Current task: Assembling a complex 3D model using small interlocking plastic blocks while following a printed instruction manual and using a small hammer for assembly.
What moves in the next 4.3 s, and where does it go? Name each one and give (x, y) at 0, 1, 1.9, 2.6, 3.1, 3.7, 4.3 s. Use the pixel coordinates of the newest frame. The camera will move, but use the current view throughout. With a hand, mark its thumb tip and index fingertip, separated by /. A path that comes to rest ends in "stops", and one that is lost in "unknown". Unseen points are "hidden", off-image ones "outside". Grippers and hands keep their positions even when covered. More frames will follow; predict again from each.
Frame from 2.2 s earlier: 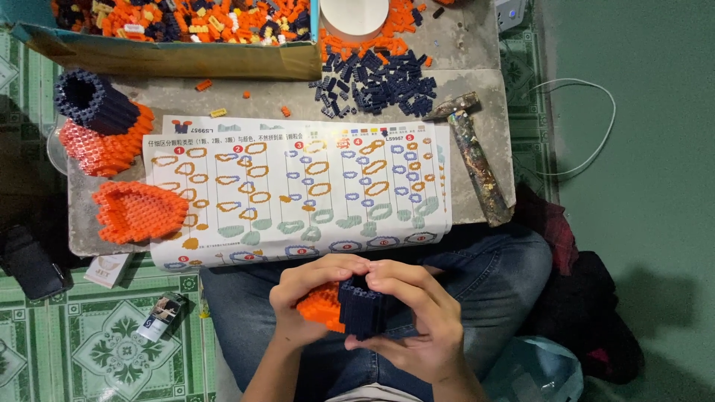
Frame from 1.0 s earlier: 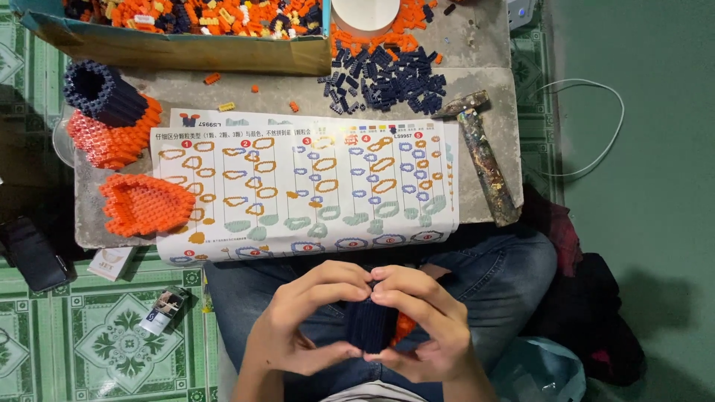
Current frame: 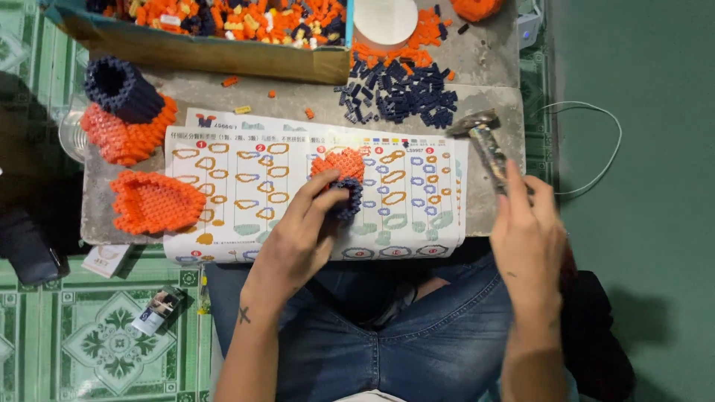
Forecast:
small paint-speckled hammer: (495, 162) (400, 238) (389, 239) (383, 227) (374, 210) (378, 208) (389, 221)
left hand: (334, 219)/(346, 195) (344, 225)/(334, 174) (348, 222)/(329, 171) stops
right hand: (505, 195)/(510, 164) (427, 283)/(426, 251) (422, 282)/(417, 252) (421, 274)/(410, 237) (410, 257)/(400, 220) (416, 254)/(406, 217) (425, 270)/(416, 234)

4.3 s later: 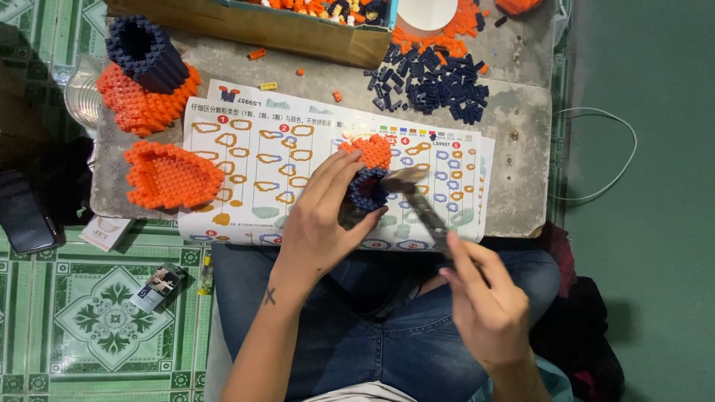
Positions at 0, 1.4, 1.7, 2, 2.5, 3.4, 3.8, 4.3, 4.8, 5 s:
small paint-speckled hammer: (432, 221) (431, 241) (435, 230) (444, 217) (426, 235) (426, 228) (432, 232) (428, 231) (428, 230) (478, 229)
right hand: (453, 270)/(450, 234) (453, 288)/(451, 255) (456, 276)/(456, 243) (464, 262)/(466, 228) (447, 279)/(448, 251) (442, 270)/(445, 244) (446, 274)/(451, 252) (443, 273)/(448, 246) (446, 275)/(450, 246) (479, 264)/(508, 233)

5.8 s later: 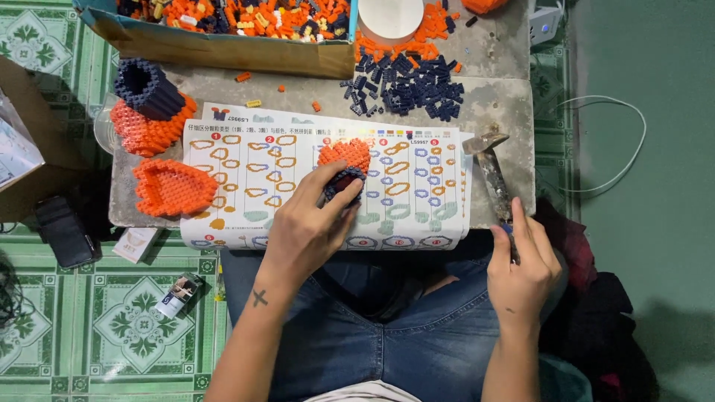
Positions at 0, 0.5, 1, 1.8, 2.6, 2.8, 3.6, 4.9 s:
navy and orange block model leg: (345, 173) (347, 171) (347, 171) (344, 171) (345, 172) (345, 172) (372, 244) (342, 171)
small paint-speckled hammer: (496, 186) (410, 217) (403, 218) (400, 209) (396, 201) (401, 195) (490, 170) (455, 197)
left hand: (353, 200)/(360, 182) (350, 205)/(346, 177) (348, 207)/(346, 181) (352, 206)/(347, 176) (349, 203)/(341, 179) (352, 204)/(341, 175) (360, 267)/(357, 225) (369, 201)/(352, 168)
right hand: (496, 222)/(515, 198) (433, 262)/(428, 231) (424, 264)/(417, 232) (420, 253)/(415, 223) (414, 243)/(409, 212) (422, 240)/(420, 211) (492, 196)/(503, 173) (460, 239)/(464, 198)

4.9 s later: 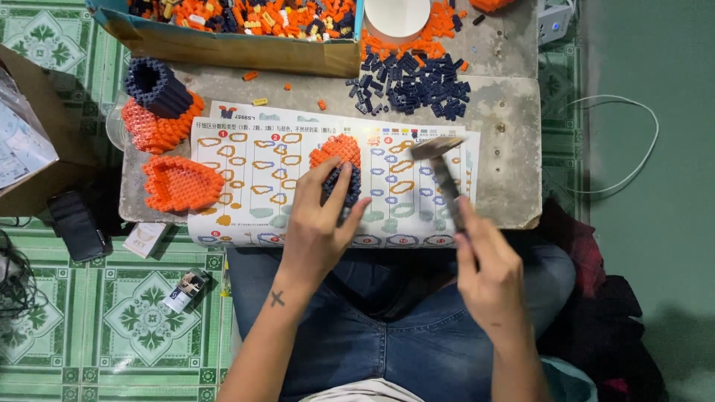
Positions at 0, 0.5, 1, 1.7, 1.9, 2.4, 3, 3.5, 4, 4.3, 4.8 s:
navy and orange block model leg: (340, 170) (335, 169) (334, 171) (335, 171) (335, 171) (332, 170) (333, 170) (348, 207) (375, 277) (382, 294) (389, 306)
small paint-speckled hammer: (451, 195) (393, 224) (387, 209) (381, 196) (384, 196) (385, 227) (387, 213) (476, 180) (463, 181) (469, 185) (469, 185)
left hand: (366, 199)/(349, 166) (356, 202)/(346, 163) (360, 197)/(336, 160) (358, 198)/(338, 160) (358, 199)/(338, 159) (350, 207)/(345, 161) (353, 207)/(344, 161) (351, 235)/(347, 190) (362, 292)/(373, 252) (381, 314)/(381, 273) (389, 337)/(390, 281)
right hand: (457, 238)/(461, 196) (424, 268)/(407, 227) (418, 253)/(406, 216) (412, 241)/(399, 203) (416, 240)/(404, 203) (418, 269)/(401, 232) (419, 256)/(406, 221) (488, 214)/(491, 178) (437, 241)/(448, 199) (389, 319)/(390, 272) (392, 326)/(399, 281)

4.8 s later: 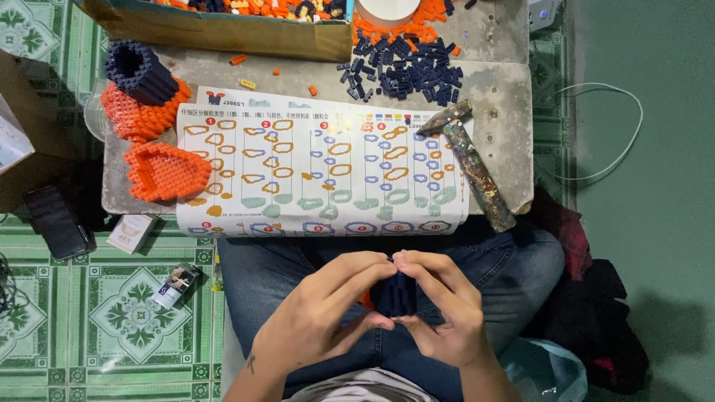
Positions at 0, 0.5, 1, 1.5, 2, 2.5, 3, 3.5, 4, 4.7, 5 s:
navy and orange block model leg: (390, 291) (391, 296) (382, 305) (390, 316) (398, 315) (393, 320) (379, 311) (366, 288) (359, 284) (361, 291) (358, 310)
left hand: (391, 323)/(391, 266) (389, 347)/(380, 265) (392, 333)/(371, 263) (387, 336)/(396, 285) (406, 338)/(397, 280) (395, 341)/(396, 291) (391, 327)/(377, 277) (389, 304)/(373, 251) (386, 300)/(373, 250) (386, 307)/(381, 257) (383, 331)/(375, 267)
right hand: (392, 312)/(399, 266) (395, 326)/(408, 270) (396, 328)/(407, 271) (413, 322)/(420, 272) (419, 327)/(426, 272) (411, 336)/(426, 276) (405, 333)/(418, 274) (396, 303)/(396, 251) (387, 312)/(392, 258) (386, 320)/(397, 265) (382, 330)/(398, 275)

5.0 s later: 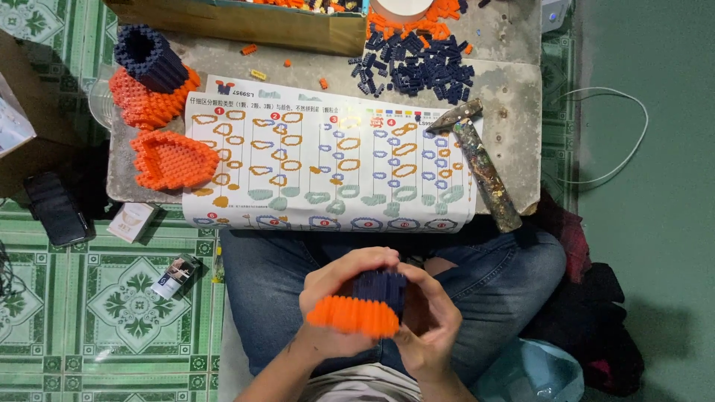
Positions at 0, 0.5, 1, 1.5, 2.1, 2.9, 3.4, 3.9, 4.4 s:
navy and orange block model leg: (363, 305) (364, 364) (382, 364) (399, 361) (407, 347) (421, 351) (433, 336) (383, 253) (333, 162)
left hand: (389, 326)/(383, 262) (377, 343)/(387, 331) (382, 374)/(382, 323) (398, 372)/(395, 327) (405, 363)/(400, 302) (401, 369)/(410, 319) (411, 360)/(409, 305) (370, 285)/(358, 248) (341, 188)/(331, 160)
right hand: (386, 325)/(403, 271) (392, 350)/(401, 331) (401, 370)/(416, 325) (440, 351)/(410, 324) (433, 321)/(424, 305) (419, 332)/(415, 320) (437, 310)/(436, 303) (471, 243)/(491, 205) (486, 186)/(490, 149)

